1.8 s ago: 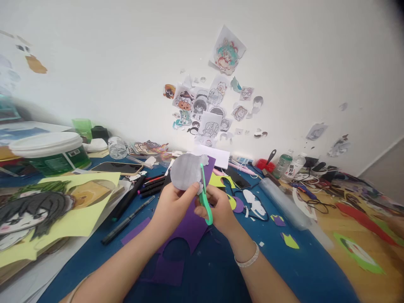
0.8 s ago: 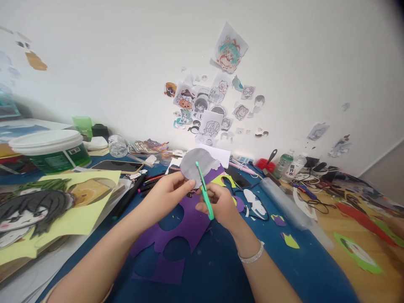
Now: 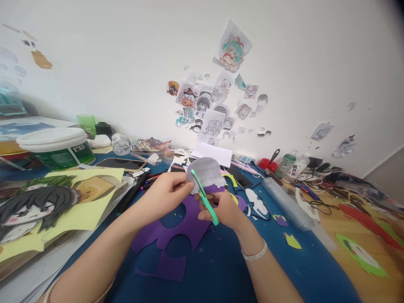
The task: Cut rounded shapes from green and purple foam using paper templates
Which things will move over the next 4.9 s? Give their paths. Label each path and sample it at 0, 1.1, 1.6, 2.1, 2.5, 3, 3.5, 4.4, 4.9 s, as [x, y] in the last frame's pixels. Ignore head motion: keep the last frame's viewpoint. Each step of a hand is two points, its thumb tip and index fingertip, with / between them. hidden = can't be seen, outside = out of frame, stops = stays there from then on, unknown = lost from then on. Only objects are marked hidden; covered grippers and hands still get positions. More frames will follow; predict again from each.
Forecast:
green-handled scissors: [205, 198] [211, 191] [212, 192] [206, 196] [204, 198] [207, 198] [205, 195] [206, 194] [206, 198]
gray paper template on purple foam piece: [205, 174] [201, 167] [193, 174] [185, 179] [187, 180] [189, 179] [187, 179] [189, 182] [190, 188]
left hand: [196, 184]/[186, 196] [204, 181]/[201, 183] [206, 187]/[199, 188] [197, 185]/[192, 175] [195, 182]/[188, 175] [198, 179]/[190, 174] [195, 178]/[188, 176] [198, 178]/[191, 179] [198, 178]/[195, 182]
right hand: [195, 222]/[196, 202] [202, 206]/[204, 195] [204, 206]/[206, 199] [200, 214]/[197, 183] [196, 213]/[193, 184] [194, 208]/[195, 183] [193, 205]/[198, 185] [190, 207]/[199, 183] [190, 212]/[200, 186]

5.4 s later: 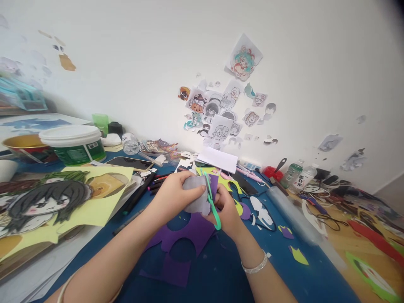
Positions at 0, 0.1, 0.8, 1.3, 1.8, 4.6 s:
green-handled scissors: [212, 202] [212, 202] [211, 201] [215, 200] [216, 199] [214, 184]
gray paper template on purple foam piece: [198, 194] [198, 194] [197, 197] [203, 202] [206, 201] [214, 210]
left hand: [206, 188]/[200, 190] [206, 187]/[200, 190] [205, 190]/[198, 194] [208, 185]/[206, 192] [205, 182]/[202, 189] [211, 186]/[200, 198]
right hand: [197, 219]/[205, 188] [197, 218]/[205, 187] [196, 218]/[205, 188] [201, 215]/[207, 179] [204, 213]/[209, 179] [215, 198]/[208, 193]

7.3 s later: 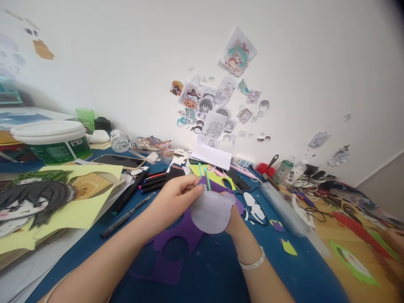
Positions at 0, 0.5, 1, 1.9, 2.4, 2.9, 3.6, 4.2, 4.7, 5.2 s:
green-handled scissors: [208, 183] [207, 180] [211, 196] [209, 197] [208, 197] [208, 200] [208, 200] [209, 201] [208, 201] [209, 198]
gray paper template on purple foam piece: [211, 211] [208, 206] [202, 208] [194, 211] [193, 210] [187, 213] [185, 195] [187, 210] [186, 210] [191, 208]
left hand: [204, 186]/[189, 197] [207, 181]/[205, 195] [204, 184]/[202, 196] [205, 184]/[197, 198] [202, 184]/[196, 192] [201, 188]/[191, 196] [191, 176]/[189, 180] [200, 188]/[194, 197] [201, 187]/[193, 196] [207, 186]/[198, 197]
right hand: [214, 189]/[202, 195] [208, 196]/[203, 198] [205, 197]/[197, 188] [197, 212]/[199, 199] [199, 209]/[198, 198] [199, 220]/[199, 202] [202, 217]/[199, 182] [202, 218]/[201, 178] [201, 217]/[202, 177] [200, 213]/[204, 175]

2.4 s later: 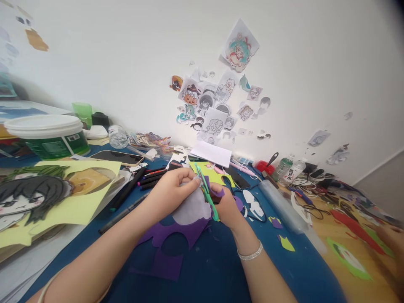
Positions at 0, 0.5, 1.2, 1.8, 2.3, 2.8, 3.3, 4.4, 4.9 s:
gray paper template on purple foam piece: [193, 206] [187, 210] [185, 192] [187, 207] [186, 207] [191, 204] [201, 205] [199, 208] [190, 210]
left hand: [202, 180]/[196, 189] [201, 184]/[191, 193] [191, 172]/[189, 177] [200, 185]/[194, 194] [201, 183]/[193, 193] [207, 183]/[198, 194] [206, 179]/[198, 191] [204, 181]/[198, 195] [204, 185]/[199, 193]
right hand: [199, 205]/[198, 194] [199, 217]/[199, 199] [201, 214]/[199, 179] [202, 215]/[201, 175] [201, 213]/[202, 174] [200, 210]/[204, 171] [202, 200]/[211, 166] [201, 203]/[211, 166] [198, 210]/[210, 168]

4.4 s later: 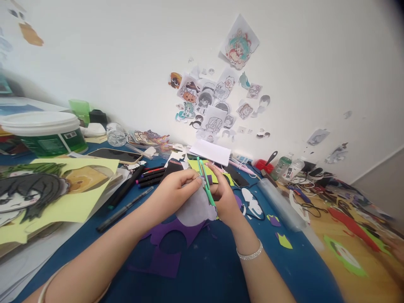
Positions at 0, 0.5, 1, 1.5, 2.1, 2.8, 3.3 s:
gray paper template on purple foam piece: [196, 206] [187, 209] [184, 210] [185, 201] [181, 205] [184, 203] [186, 192]
left hand: [202, 180]/[196, 193] [202, 183]/[197, 191] [202, 185]/[197, 191] [202, 183]/[199, 190] [200, 185]/[196, 195] [200, 182]/[197, 191] [199, 180]/[199, 184]
right hand: [199, 201]/[209, 165] [196, 209]/[209, 166] [196, 211]/[208, 167] [197, 211]/[208, 166] [197, 213]/[208, 167] [195, 205]/[204, 168] [198, 197]/[205, 168]

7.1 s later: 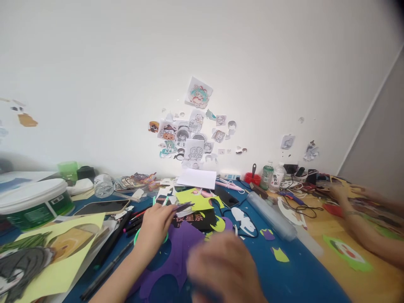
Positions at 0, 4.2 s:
gray paper template on purple foam piece: [182, 208] [193, 210]
lime green foam sheet: [198, 200] [187, 198]
left hand: [174, 212]/[177, 212] [171, 202]/[180, 210]

